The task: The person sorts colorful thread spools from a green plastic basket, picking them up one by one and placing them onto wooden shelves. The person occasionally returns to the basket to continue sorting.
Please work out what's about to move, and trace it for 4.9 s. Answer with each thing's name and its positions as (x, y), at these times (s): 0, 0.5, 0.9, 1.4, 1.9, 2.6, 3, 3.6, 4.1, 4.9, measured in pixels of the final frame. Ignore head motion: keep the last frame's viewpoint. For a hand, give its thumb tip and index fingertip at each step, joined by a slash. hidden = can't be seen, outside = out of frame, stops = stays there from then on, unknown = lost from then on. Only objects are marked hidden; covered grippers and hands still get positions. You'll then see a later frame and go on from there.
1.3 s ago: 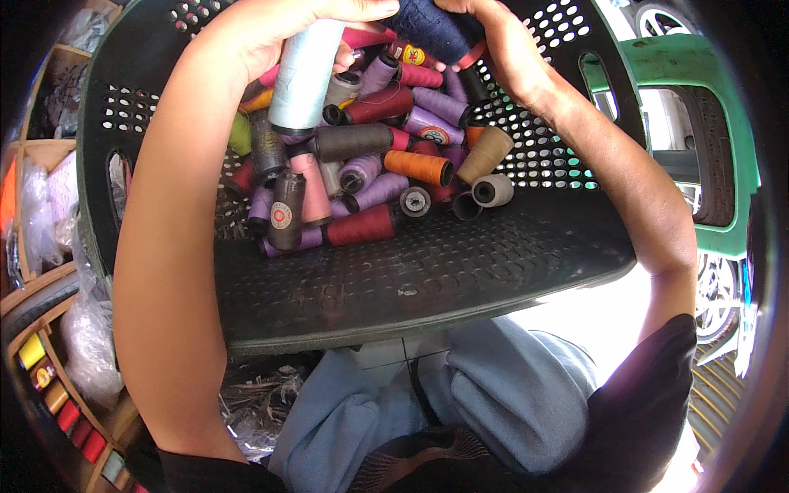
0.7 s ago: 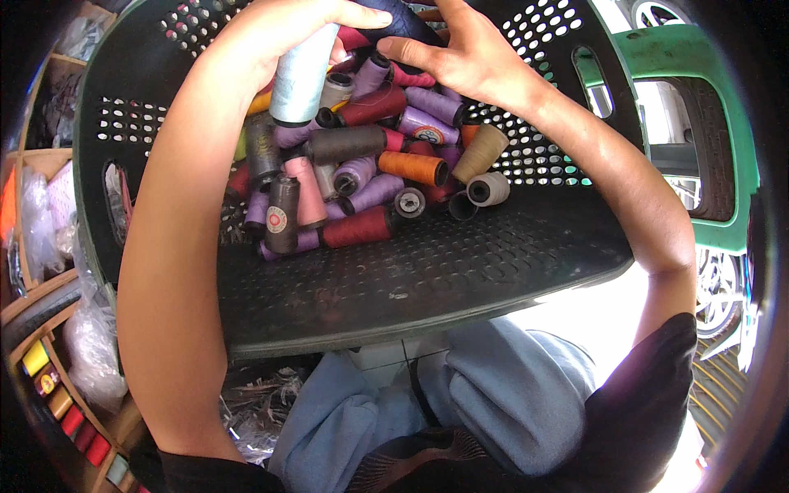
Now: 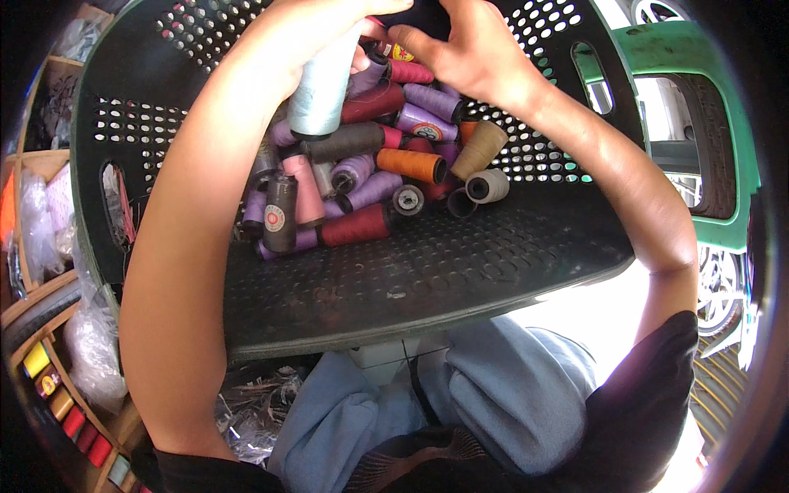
large navy thread cone: (422, 17) (456, 80) (463, 94) (454, 76) (509, 32) hidden hidden (455, 20) stops
left hand: outside/(394, 18) (426, 9)/(420, 24) outside/(398, 25) (406, 1)/(356, 34) outside/(336, 43) (380, 4)/(332, 40) (373, 6)/(323, 36) (377, 7)/(326, 31) (375, 18)/(329, 38) (365, 23)/(320, 34)
right hand: (406, 21)/outside (396, 62)/(393, 51) (409, 83)/(402, 76) (401, 76)/(407, 51) outside outside (455, 13)/outside (441, 31)/outside (423, 44)/outside (436, 42)/(445, 7)

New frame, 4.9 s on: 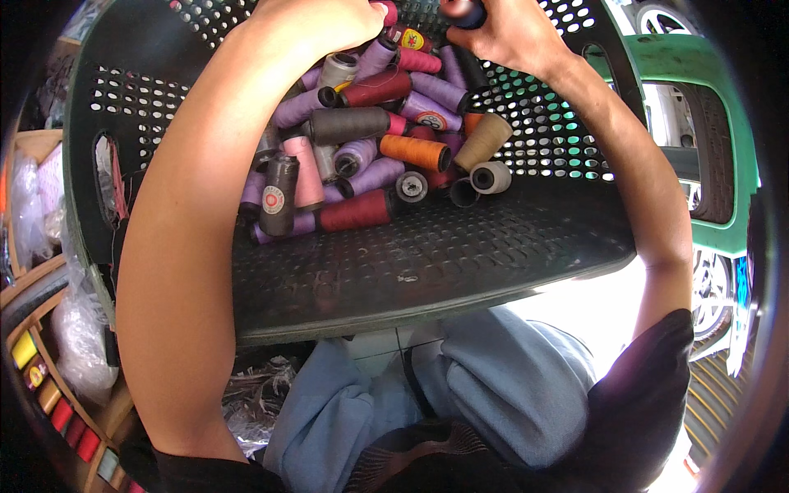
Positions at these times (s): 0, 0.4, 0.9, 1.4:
large navy thread cone: (469, 15) (473, 14) (480, 2) (467, 19)
left hand: (378, 4)/(330, 13) (381, 3)/(330, 10) outside/(340, 2) (363, 52)/(341, 49)
right hand: (448, 29)/outside (455, 19)/outside (472, 15)/outside (466, 37)/(467, 12)

